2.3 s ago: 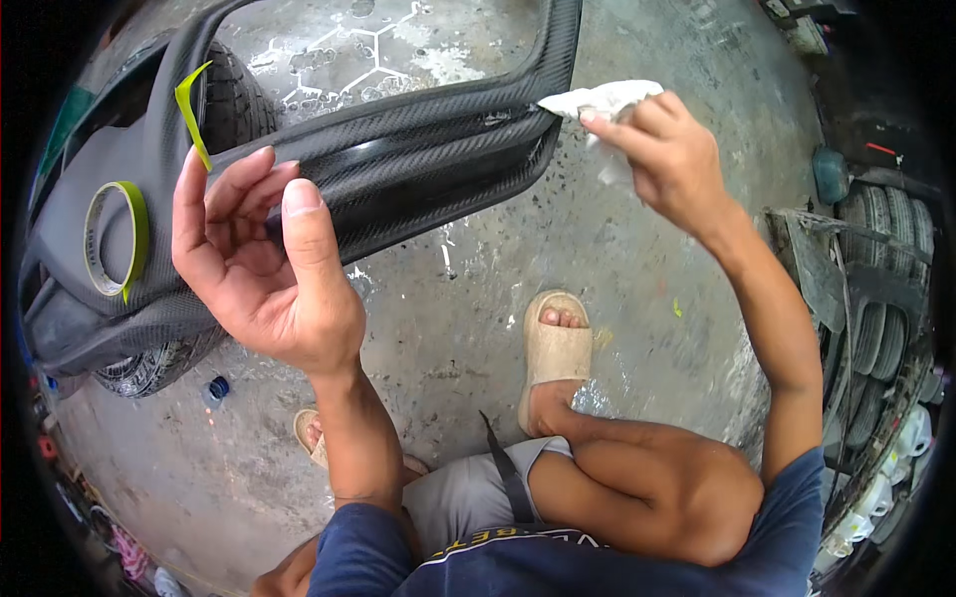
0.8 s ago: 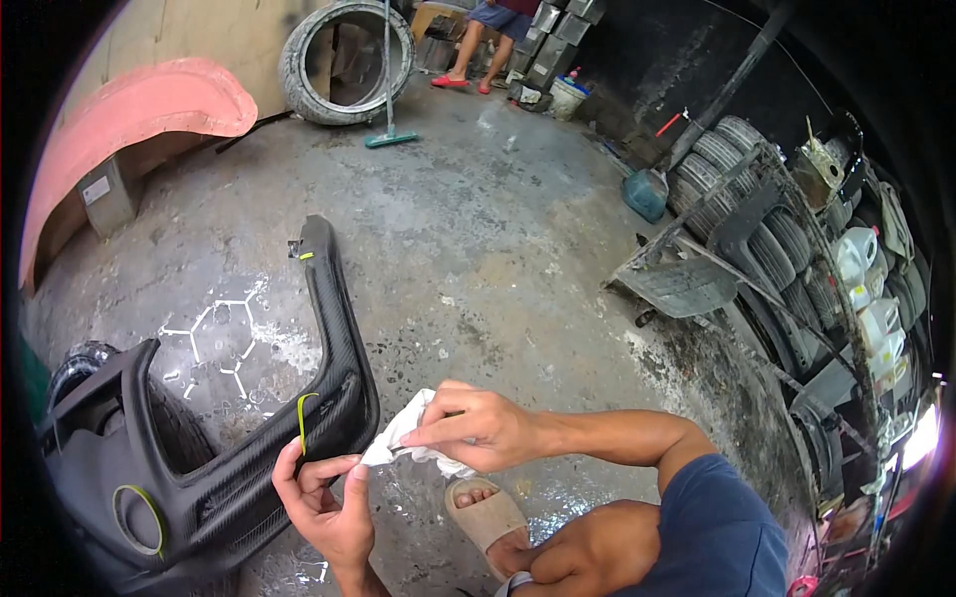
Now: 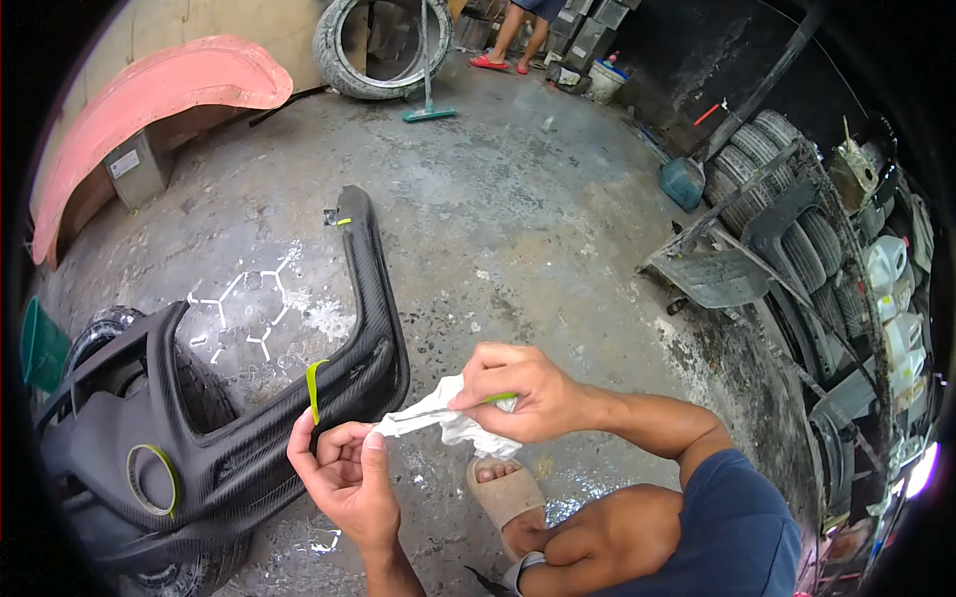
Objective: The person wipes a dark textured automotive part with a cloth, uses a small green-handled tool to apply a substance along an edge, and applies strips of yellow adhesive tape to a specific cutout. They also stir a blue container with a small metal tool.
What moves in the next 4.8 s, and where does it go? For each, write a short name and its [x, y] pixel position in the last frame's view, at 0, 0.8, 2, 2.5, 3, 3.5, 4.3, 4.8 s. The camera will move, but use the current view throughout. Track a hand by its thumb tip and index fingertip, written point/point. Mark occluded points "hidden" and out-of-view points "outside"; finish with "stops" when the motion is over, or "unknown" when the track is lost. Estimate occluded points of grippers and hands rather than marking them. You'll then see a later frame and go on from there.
white cloth: [448, 418] [403, 404] [407, 409] [418, 396] [428, 355] [429, 350] [419, 356] [444, 389]
green-handled utility knife: [471, 403] [449, 407] hidden hidden hidden [409, 333] [438, 342] [456, 347]
strip of yellow tape: [312, 387] [314, 393] [363, 375] [373, 379] [260, 391] [259, 390] [265, 389] [274, 381]
left hand: [374, 438]/[310, 408] [376, 439]/[314, 414] [414, 424]/[362, 390] [419, 431]/[368, 393] [310, 428]/[259, 409] [309, 426]/[260, 408] [311, 423]/[267, 405] [318, 418]/[279, 397]
right hand: [480, 410]/[461, 407] [464, 420]/[439, 420] [437, 404]/[396, 391] [446, 386]/[404, 375] [442, 335]/[410, 338] [433, 327]/[405, 332] [434, 340]/[408, 336] [436, 345]/[414, 343]

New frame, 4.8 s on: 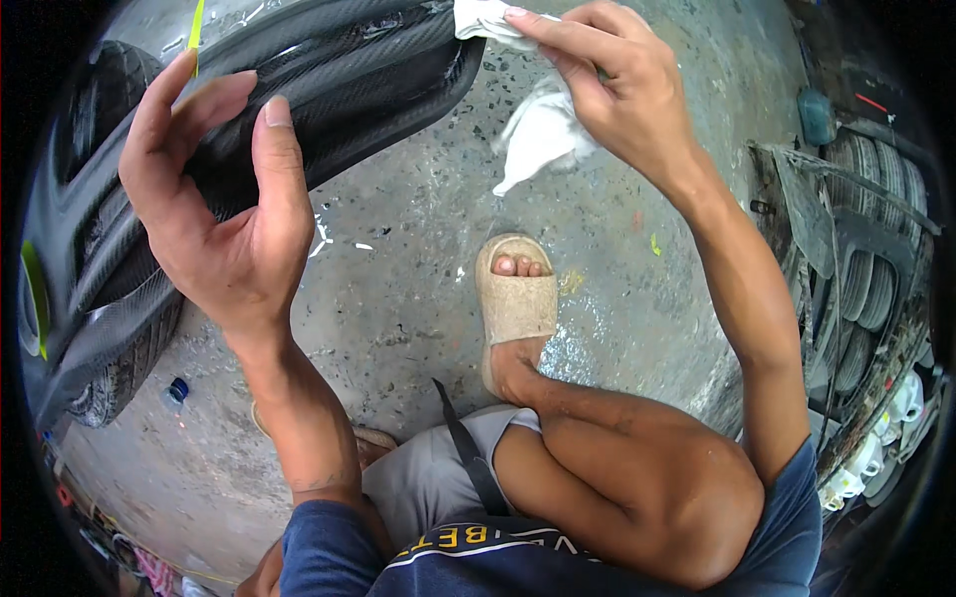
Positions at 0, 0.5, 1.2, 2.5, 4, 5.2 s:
white cloth: [538, 119] [521, 106] [505, 55] [495, 91] [407, 181] [519, 65]
green-handled utility knife: [595, 67] [546, 53] [543, 49] [526, 72] [451, 174] [556, 47]
strip of yellow tape: [196, 27] [211, 28] hidden hidden outside hidden
left hand: [272, 107]/[191, 60] [283, 113]/[206, 59] [450, 18]/outside [411, 20]/outside [437, 3]/outside [406, 9]/outside
right hand: [558, 48]/[523, 25] [515, 45]/[509, 27] [527, 51]/[529, 34] [509, 67]/[501, 61] [426, 93]/[399, 83] [537, 61]/[517, 36]

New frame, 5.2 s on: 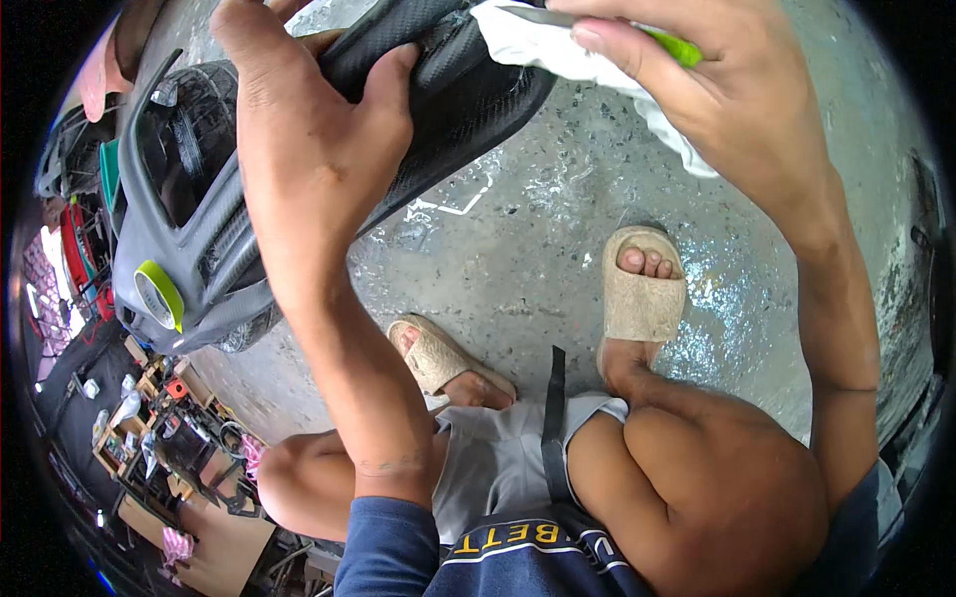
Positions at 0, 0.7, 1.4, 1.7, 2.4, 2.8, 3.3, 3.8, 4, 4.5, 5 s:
white cloth: [583, 63] [580, 92] [477, 100] [644, 182] [350, 86] [347, 97] [358, 93] [371, 112] [390, 124] [382, 146] [397, 115]
green-handled utility knife: [627, 31] [616, 61] [606, 87] [717, 205] outside [721, 42] [607, 30] [578, 19] [600, 2] outside outside
strip of yellow tape: hidden hidden hidden [174, 73] [137, 109] [140, 131] [197, 80] [230, 70] [249, 68] [212, 79] [289, 45]
left hand: [407, 39]/outside [356, 65]/outside unknown
right hand: [601, 56]/[574, 22] [552, 34]/outside [610, 43]/outside [750, 68]/outside [638, 16]/outside [667, 21]/outside [605, 44]/[533, 21] [566, 37]/[517, 29] [659, 31]/[601, 5] [636, 25]/outside outside

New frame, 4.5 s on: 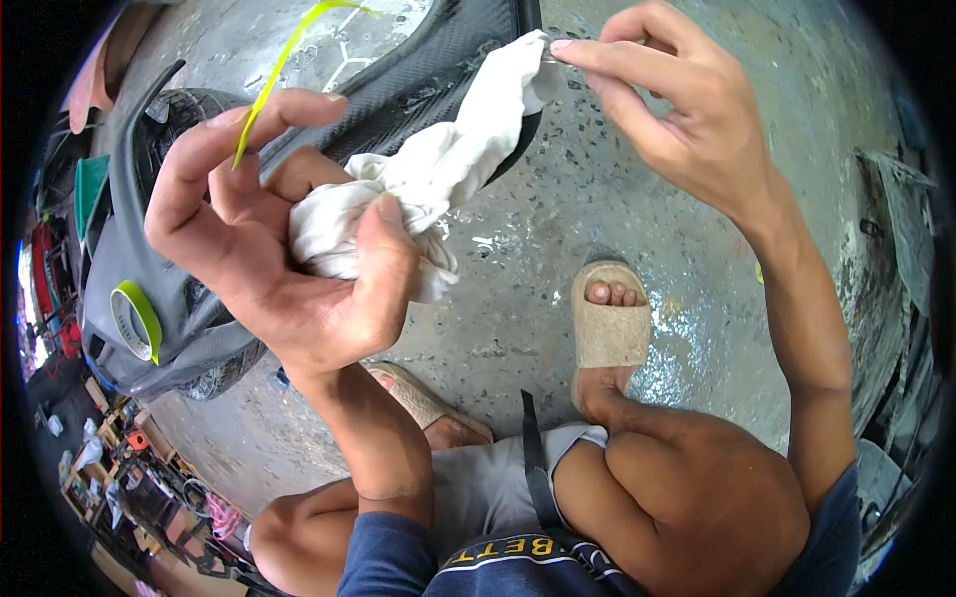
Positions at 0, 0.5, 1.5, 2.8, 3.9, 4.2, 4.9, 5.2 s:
white cloth: [426, 167] [423, 146] [468, 101] [491, 106] [481, 117] [432, 152] [291, 176] [297, 177]
green-handled utility knife: [562, 52] [606, 12] [605, 105] [528, 117] [541, 165] [615, 99] [573, 74] [552, 63]
strip of yellow tape: [276, 72] [332, 65] [401, 35] [480, 17] outside outside [90, 142] [122, 111]
left hand: [395, 186]/[216, 115] [382, 164]/[269, 106] [391, 167]/[367, 72] [437, 169]/[467, 41] [420, 159]/[405, 4] [352, 184]/[213, 43] [187, 175]/[110, 166] [205, 157]/[140, 123]
right hand: [615, 80]/[569, 51] [609, 38]/[553, 22] [575, 95]/[569, 77] [515, 132]/[508, 113] [501, 111]/[495, 134] [574, 76]/[569, 56] [558, 92]/[565, 91] [543, 89]/[560, 98]

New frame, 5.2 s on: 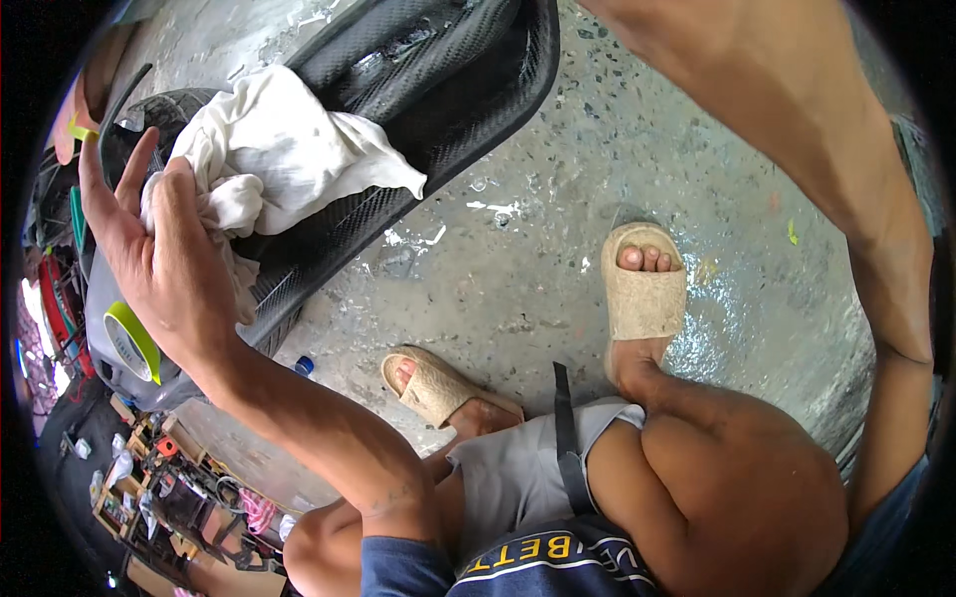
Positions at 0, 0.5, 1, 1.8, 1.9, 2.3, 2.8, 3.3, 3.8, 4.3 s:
white cloth: [281, 157] [287, 149] [287, 150] [282, 155] [285, 155] [274, 155] [294, 150] [434, 178] [363, 114] [428, 80]
green-handled utility knife: outside outside outside [652, 94] [649, 105] [595, 71] [584, 74] [559, 104] hidden hidden
strip of yellow tape: [78, 130] hidden [86, 120] [93, 121] [94, 120] [91, 119] hidden hidden [209, 9] hidden
left hand: [171, 153]/[102, 136] [184, 151]/[109, 131] [179, 147]/[113, 127] [176, 155]/[120, 133] [177, 156]/[121, 134] [175, 152]/[114, 135] [210, 171]/[60, 186] unknown
right hand: [569, 13]/[588, 27] outside/[595, 13] outside/[649, 11] outside/[584, 46] outside/[554, 29] [527, 16]/[536, 21] [616, 116]/[562, 65] [584, 129]/[548, 111] [528, 1]/outside [639, 25]/[563, 2]

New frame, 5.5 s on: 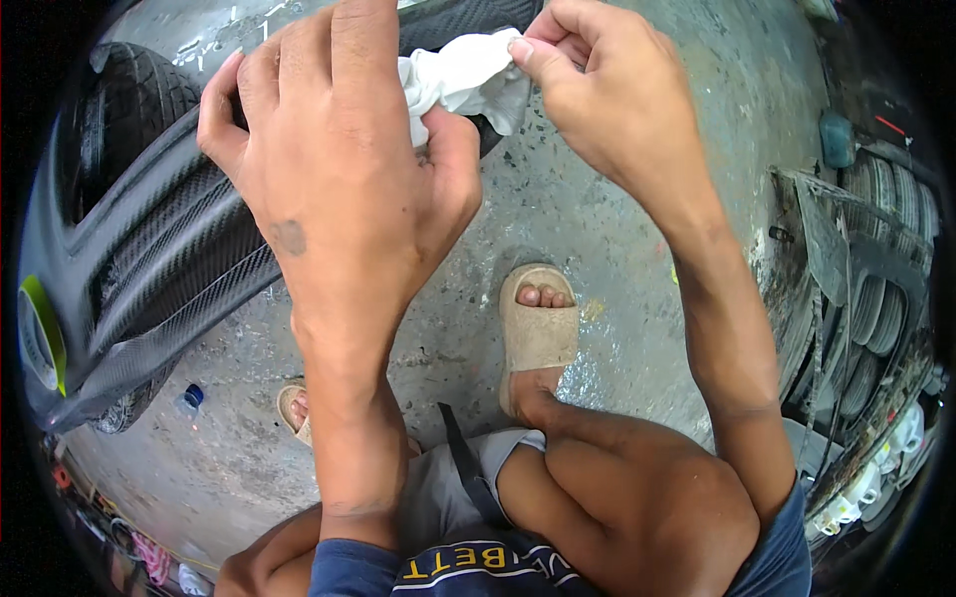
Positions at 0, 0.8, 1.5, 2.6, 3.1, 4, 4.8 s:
white cloth: [460, 78] [452, 97] [451, 78] [414, 100] [388, 110] [406, 131] [405, 109]
green-handled utility knife: hidden hidden hidden hidden hidden [499, 84] [481, 46]
left hand: [416, 104]/outside [417, 124]/outside [411, 123]/outside [388, 103]/outside [351, 102]/outside [364, 151]/[334, 4] [360, 131]/outside
right hand: [533, 69]/[527, 57] [579, 124]/[572, 107] [534, 93]/[531, 80] [495, 120]/[497, 102] [500, 110]/[501, 91] [520, 146]/[520, 129] [495, 108]/[499, 90]

